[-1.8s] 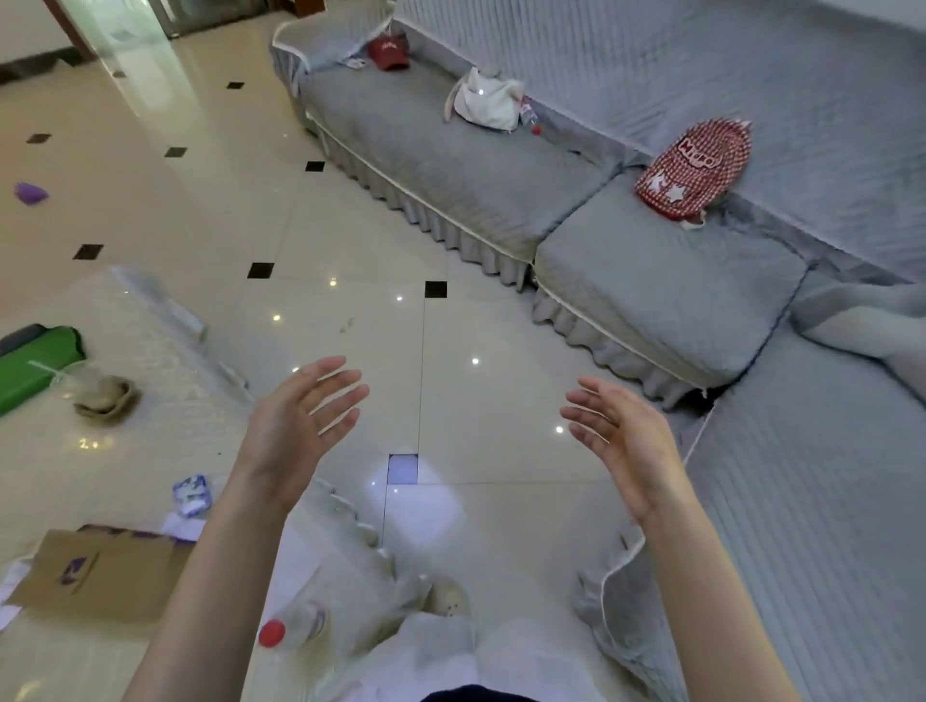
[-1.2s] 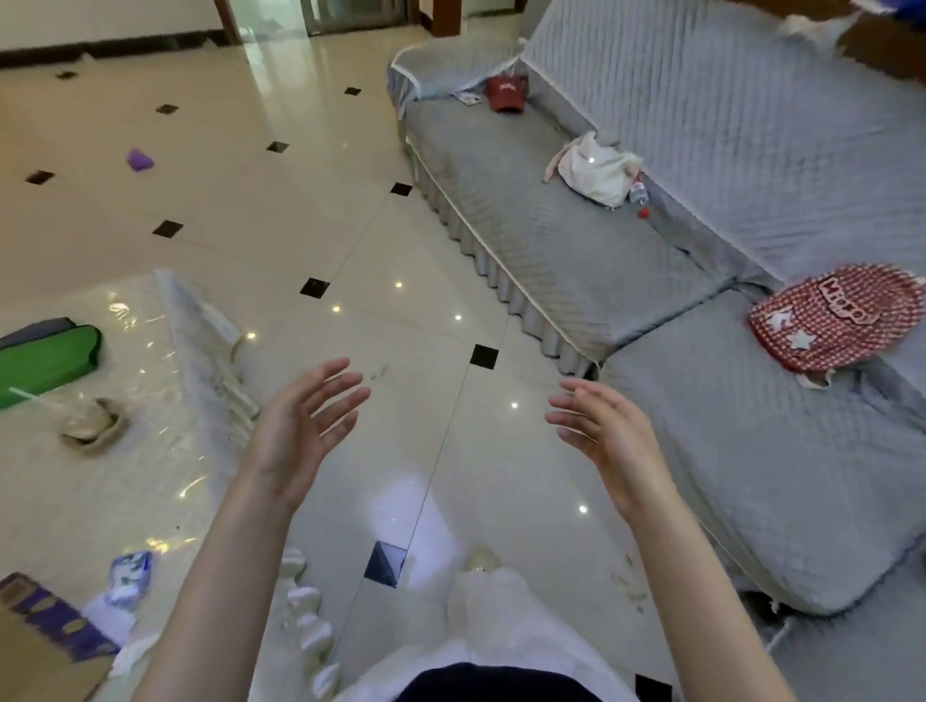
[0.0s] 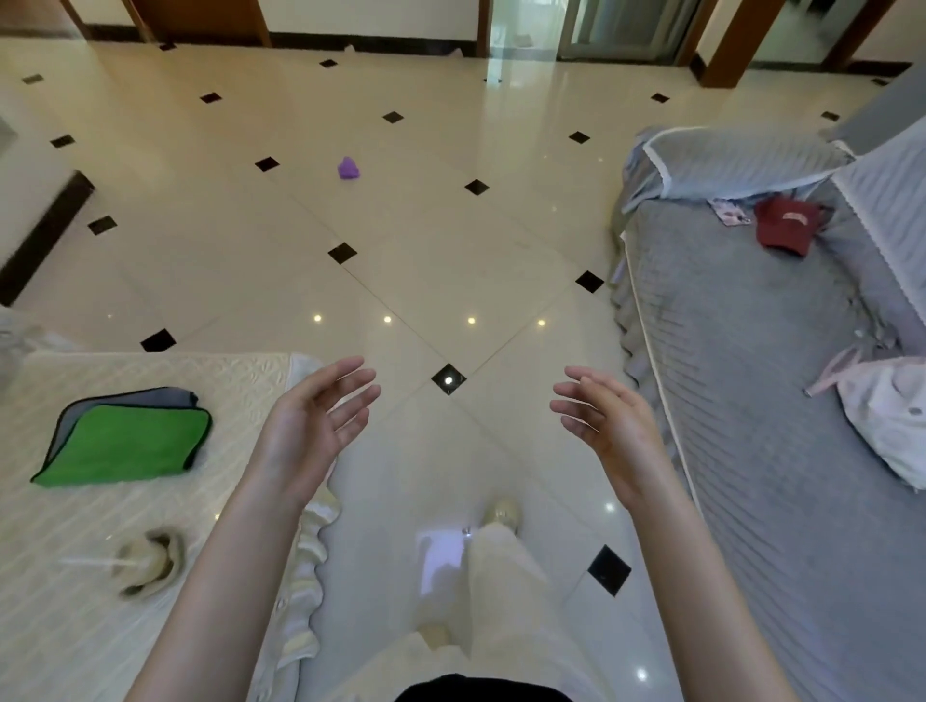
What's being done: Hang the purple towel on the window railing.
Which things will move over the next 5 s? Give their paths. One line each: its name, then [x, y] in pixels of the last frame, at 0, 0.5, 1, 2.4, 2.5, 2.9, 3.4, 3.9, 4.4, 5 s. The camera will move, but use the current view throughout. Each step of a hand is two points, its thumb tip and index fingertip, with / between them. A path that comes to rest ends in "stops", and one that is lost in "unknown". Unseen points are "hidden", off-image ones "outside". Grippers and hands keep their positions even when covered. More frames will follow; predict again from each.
left hand: [342, 370]/[366, 360] [390, 198]/[405, 192] [360, 117]/[372, 112] outside outside outside outside [310, 46]/[313, 48] [336, 142]/[335, 146] [345, 163]/[345, 161]
right hand: [580, 382]/[564, 372] [555, 164]/[543, 156] [483, 91]/[473, 85] outside outside outside outside [342, 47]/[341, 50] [349, 138]/[354, 141] [346, 158]/[349, 157]

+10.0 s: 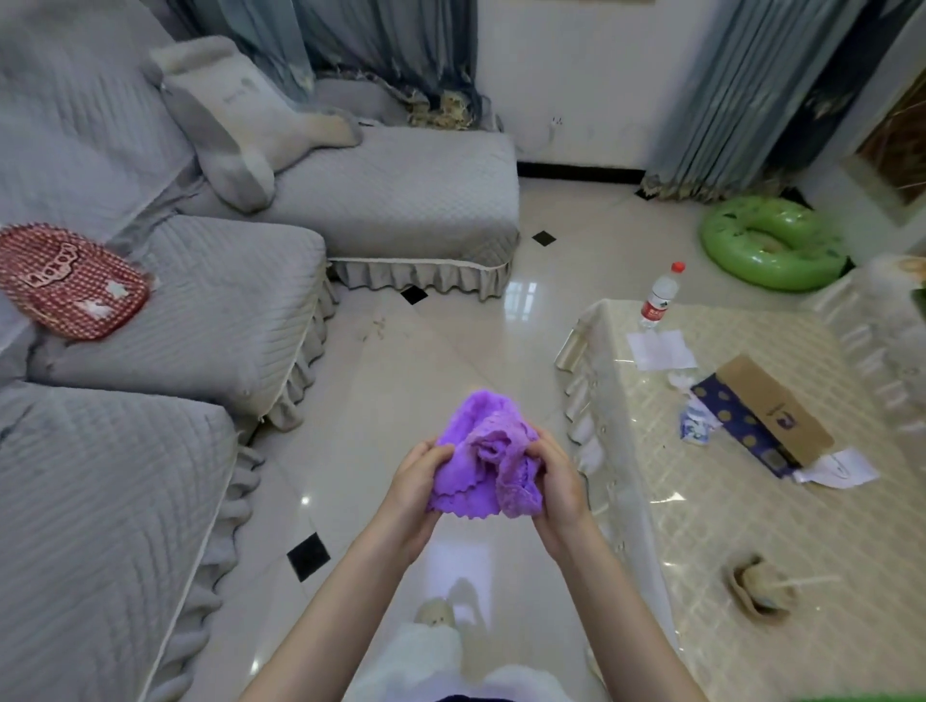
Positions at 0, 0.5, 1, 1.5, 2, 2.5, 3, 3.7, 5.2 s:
purple towel: [488, 457] [525, 276] [566, 179] [565, 113] [579, 79] [620, 28] [621, 10] outside outside
left hand: [456, 448]/[458, 449] [502, 270]/[505, 264] [545, 176]/[551, 168] [548, 110]/[554, 103] [566, 72]/[569, 69] [618, 12]/[618, 18] outside/[616, 9] outside outside
right hand: [516, 449]/[500, 426] [549, 274]/[539, 257] [586, 178]/[576, 168] [585, 116]/[580, 107] [596, 79]/[584, 79] [633, 31]/[624, 33] [632, 12]/[627, 7] outside outside

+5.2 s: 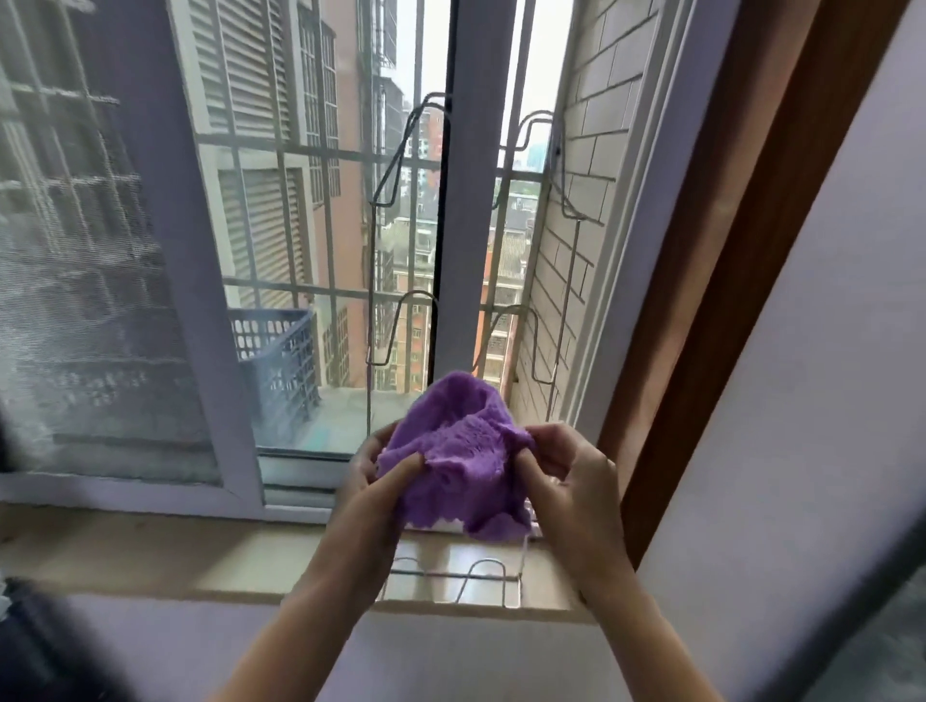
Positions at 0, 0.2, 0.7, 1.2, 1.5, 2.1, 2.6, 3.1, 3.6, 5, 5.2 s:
purple towel: [457, 456] [465, 437] [492, 404] [561, 440] [552, 438] [490, 425] [449, 436] [439, 424] [476, 256] [481, 244] [480, 244]
left hand: [434, 471]/[425, 425] [446, 461]/[426, 405] [427, 386]/[436, 365] [569, 303]/[532, 279] [543, 278]/[558, 272] [460, 217]/[475, 219] [360, 259]/[387, 249] [317, 263]/[325, 242] [343, 31]/[336, 36] [352, 134]/[365, 127] [362, 145]/[379, 223]
right hand: [504, 447]/[504, 434] [523, 410]/[516, 400] [525, 284]/[516, 279] [523, 266]/[517, 263] [529, 331]/[547, 311] [563, 368]/[539, 369] [539, 401]/[534, 355] [589, 330]/[597, 323] [680, 42]/[687, 51] [601, 172]/[572, 159] [610, 163]/[612, 147]

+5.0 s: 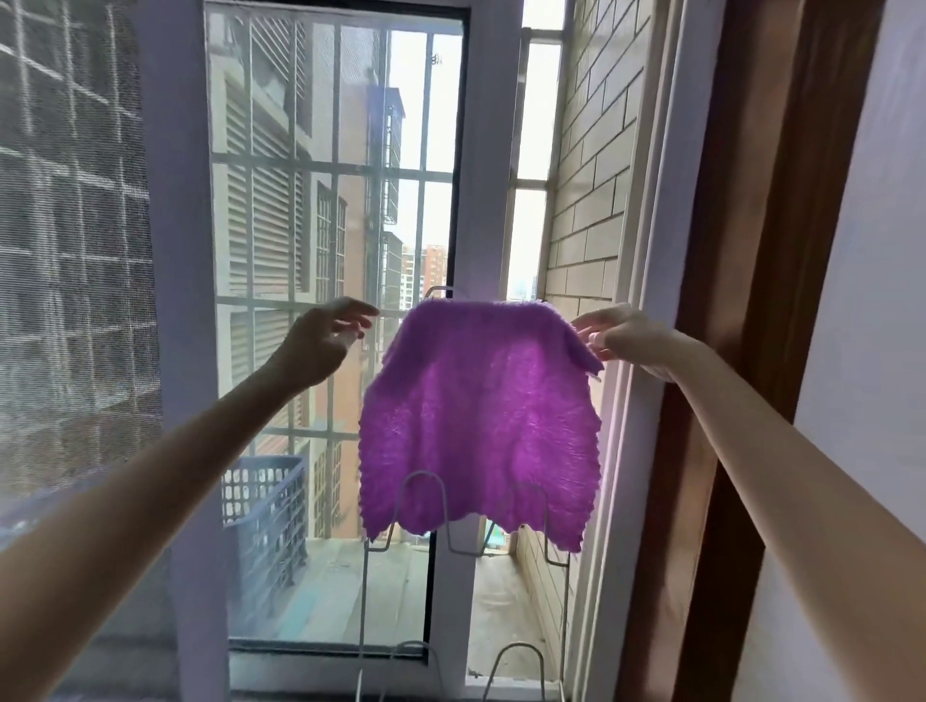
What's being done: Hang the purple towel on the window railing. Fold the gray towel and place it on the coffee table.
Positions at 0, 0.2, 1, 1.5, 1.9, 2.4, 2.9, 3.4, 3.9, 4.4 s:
purple towel: [482, 417] [481, 417] [488, 386] [484, 372] [475, 382] [475, 382] [475, 382] hidden hidden hidden
left hand: [361, 327]/[374, 318] [373, 361]/[383, 405] [356, 286]/[365, 289] [361, 291]/[374, 294] [329, 309]/[332, 312] [345, 449]/[364, 440] [454, 684]/[487, 678] outside unknown
right hand: [591, 352]/[563, 338] [598, 345]/[598, 328] [614, 303]/[602, 288] [583, 300]/[598, 295] [595, 325]/[602, 321] [602, 450]/[587, 436] outside outside unknown

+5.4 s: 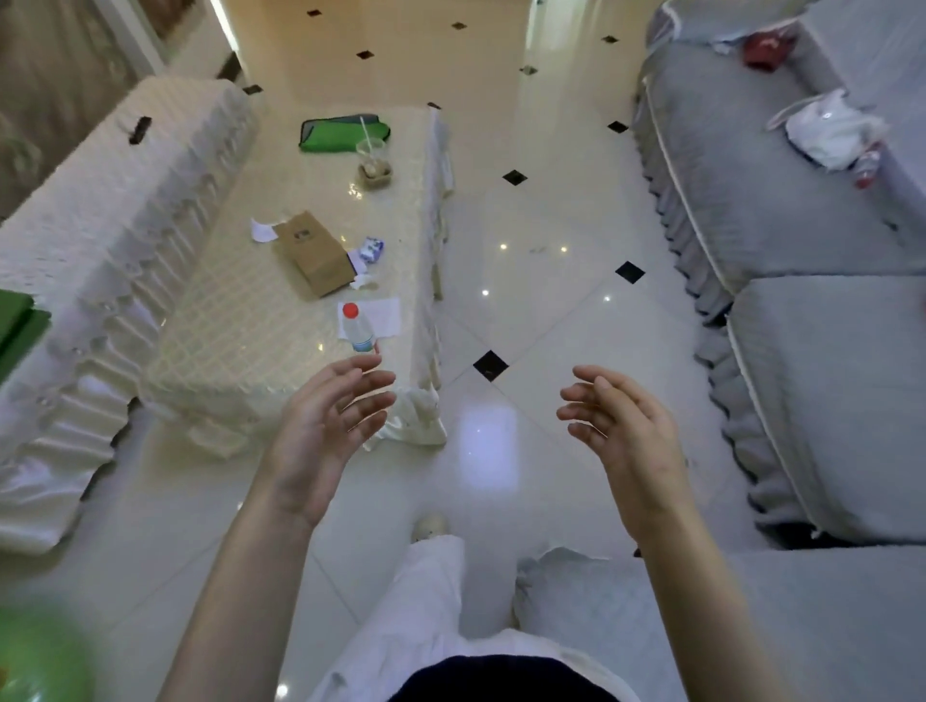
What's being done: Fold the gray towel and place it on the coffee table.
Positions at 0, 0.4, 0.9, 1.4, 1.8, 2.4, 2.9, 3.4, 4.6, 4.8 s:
green and gray towel: [343, 135] [343, 135] [343, 135] [343, 135] [343, 135] [343, 135] [343, 135] [343, 135] [340, 121] [339, 98]
left hand: [360, 371]/[382, 357] [379, 205]/[396, 203] [463, 102]/[477, 102] [450, 37]/[463, 33] outside outside [389, 13]/[392, 13] [356, 79]/[358, 76] [353, 96]/[350, 112] [350, 86]/[350, 89]
right hand: [591, 383]/[571, 374] [575, 236]/[558, 228] [607, 118]/[596, 110] [576, 40]/[566, 36] outside outside outside [392, 42]/[386, 50] [366, 92]/[360, 95] [364, 67]/[357, 69]

